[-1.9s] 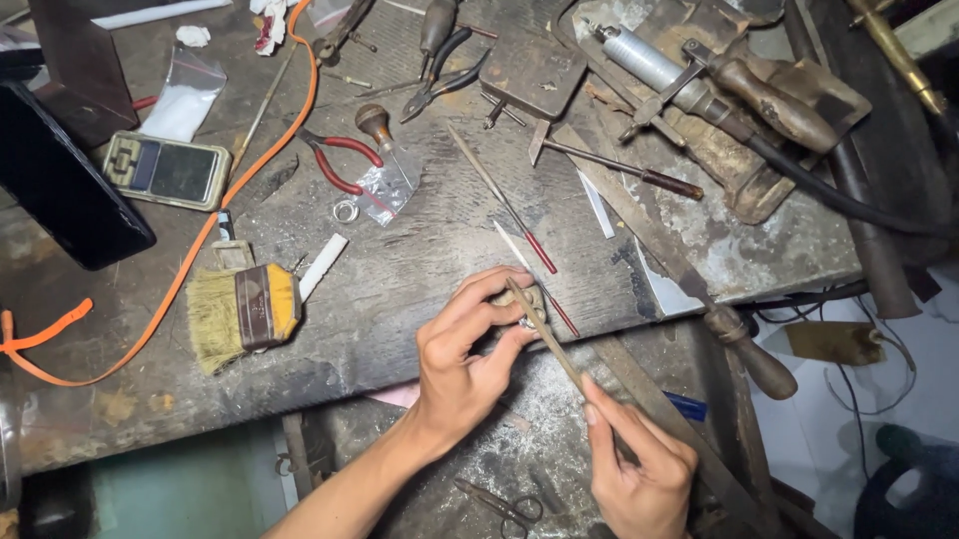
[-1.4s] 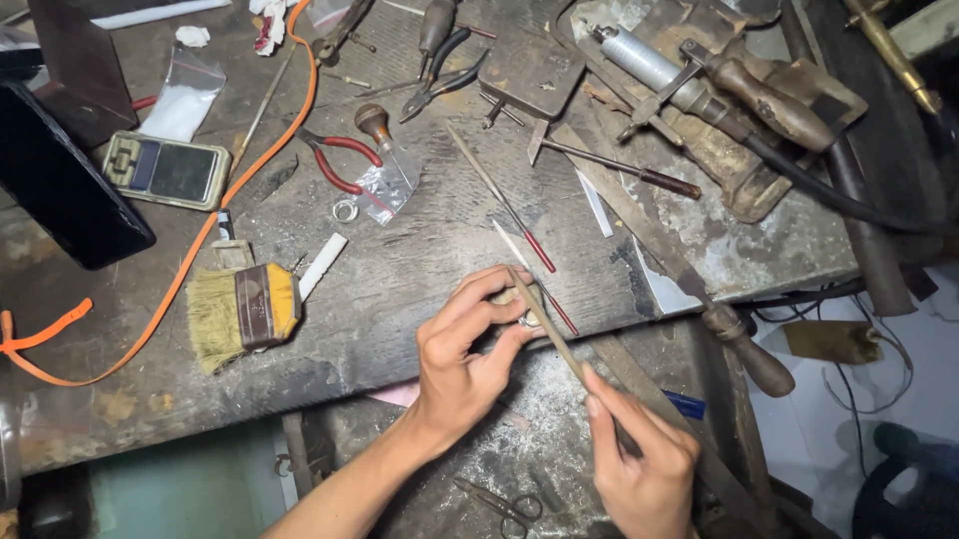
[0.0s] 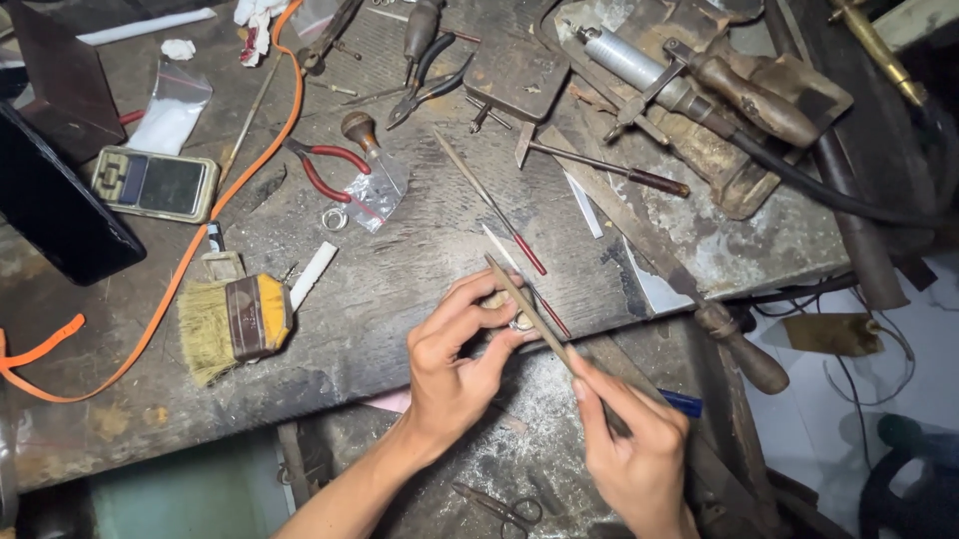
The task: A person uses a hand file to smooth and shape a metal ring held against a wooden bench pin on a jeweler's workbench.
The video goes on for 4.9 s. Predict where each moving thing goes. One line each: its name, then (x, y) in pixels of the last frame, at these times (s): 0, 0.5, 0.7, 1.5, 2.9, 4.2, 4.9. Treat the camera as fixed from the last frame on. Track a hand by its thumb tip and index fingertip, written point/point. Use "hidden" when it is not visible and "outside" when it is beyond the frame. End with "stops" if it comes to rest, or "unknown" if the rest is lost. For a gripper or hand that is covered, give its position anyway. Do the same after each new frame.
flat metal hand file with dark handle: (541, 326) (532, 314) (523, 295) (574, 349) (596, 336) (559, 346) (517, 293)
silver metal ring: (523, 320) (524, 320) (524, 320) (521, 320) (526, 292) (533, 307) (531, 313)
left hand: (527, 327)/(512, 316) (527, 327)/(515, 318) (525, 325)/(513, 319) (530, 331)/(524, 312) (533, 304)/(536, 270) (527, 319)/(542, 294) (527, 321)/(542, 294)
right hand: (576, 386)/(575, 352) (569, 373)/(568, 338) (563, 362)/(561, 322) (608, 411)/(613, 378) (616, 405)/(629, 370) (595, 394)/(589, 365) (570, 349)/(559, 318)

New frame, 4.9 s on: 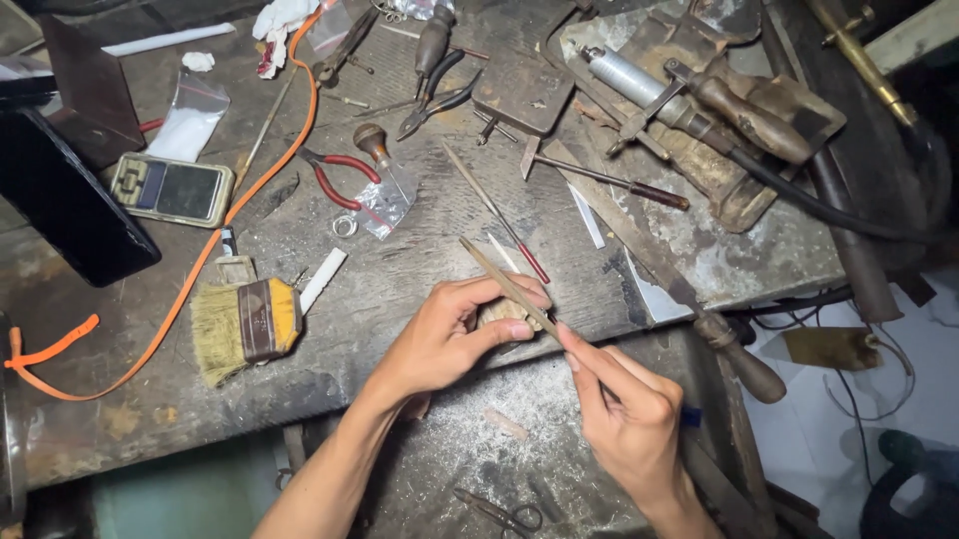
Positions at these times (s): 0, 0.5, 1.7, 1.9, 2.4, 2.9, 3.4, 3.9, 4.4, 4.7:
flat metal hand file with dark handle: (521, 301) (533, 313) (528, 306) (547, 337) (558, 348) (560, 347) (559, 337) (538, 309) (525, 292) (552, 341)
right hand: (572, 357)/(562, 326) (581, 369)/(573, 337) (581, 357)/(574, 328) (587, 388)/(586, 357) (599, 400)/(594, 370) (602, 398)/(596, 371) (594, 389)/(593, 356) (579, 366)/(579, 336) (570, 350)/(564, 321) (589, 396)/(589, 363)

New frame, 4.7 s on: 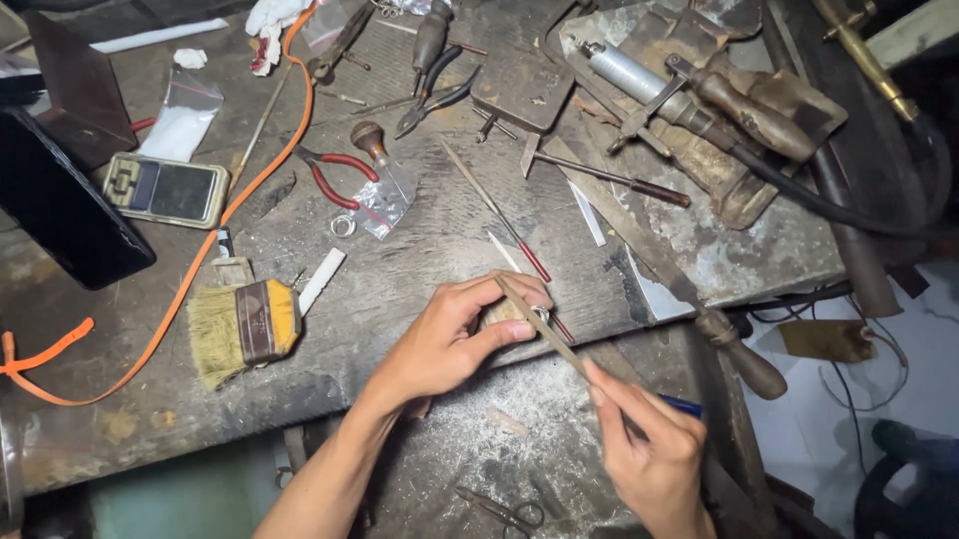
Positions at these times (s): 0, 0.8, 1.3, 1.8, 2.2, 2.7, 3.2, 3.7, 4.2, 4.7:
flat metal hand file with dark handle: (554, 340) (553, 329) (559, 340) (583, 358) (560, 350) (552, 353) (550, 353) (552, 348) (548, 330) (545, 324)
left hand: (532, 326)/(548, 302) (533, 326)/(548, 300) (533, 325)/(547, 302) (538, 333)/(542, 304) (552, 338)/(523, 316) (534, 335)/(525, 315) stops
right hand: (591, 395)/(592, 362) (594, 383)/(589, 353) (599, 390)/(594, 365) (615, 398)/(615, 377) (580, 416)/(586, 387) (571, 414)/(577, 382) (568, 410)/(573, 380) (572, 403)/(577, 371) (571, 385)/(573, 354) (567, 373)/(567, 341)

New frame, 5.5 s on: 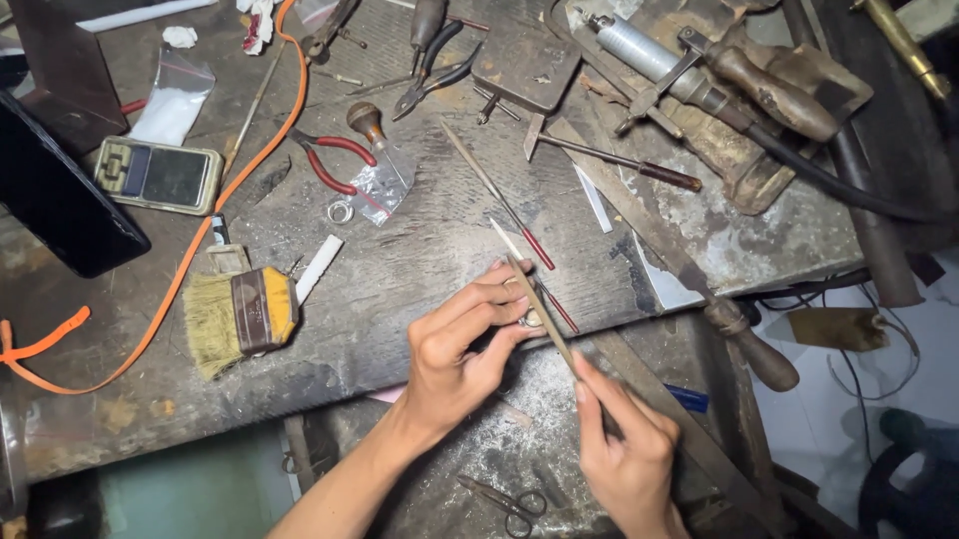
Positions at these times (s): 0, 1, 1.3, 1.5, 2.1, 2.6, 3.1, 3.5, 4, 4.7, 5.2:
flat metal hand file with dark handle: (554, 334) (536, 305) (553, 339) (535, 302) (555, 348) (560, 355) (561, 352) (562, 356) (560, 351) (536, 300) (538, 306)
right hand: (578, 388)/(580, 353) (568, 368)/(569, 332) (580, 396)/(583, 363) (569, 368)/(569, 331) (580, 405)/(582, 372) (582, 409)/(584, 376) (585, 405)/(590, 369) (585, 408)/(588, 377) (584, 407)/(589, 371) (571, 365)/(567, 328) (572, 370)/(571, 332)

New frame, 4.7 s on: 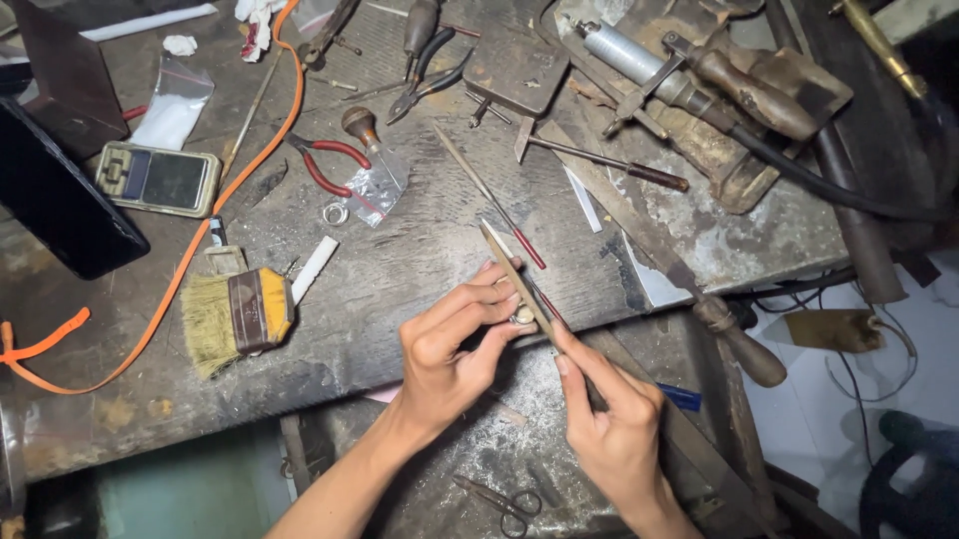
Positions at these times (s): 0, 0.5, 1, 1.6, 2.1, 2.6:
flat metal hand file with dark handle: (527, 298) (529, 304) (536, 322) (551, 346) (570, 290) (550, 250)
silver metal ring: (523, 314) (524, 314) (522, 317) (520, 313) (518, 309) (505, 298)
left hand: (525, 323)/(518, 308) (524, 320)/(518, 308) (529, 324)/(519, 307) (526, 319)/(520, 307) (530, 324)/(517, 297) (507, 311)/(512, 278)
right hand: (562, 361)/(558, 325) (564, 367)/(562, 329) (564, 380)/(566, 343) (572, 400)/(580, 365) (589, 348)/(608, 307) (595, 299)/(587, 280)

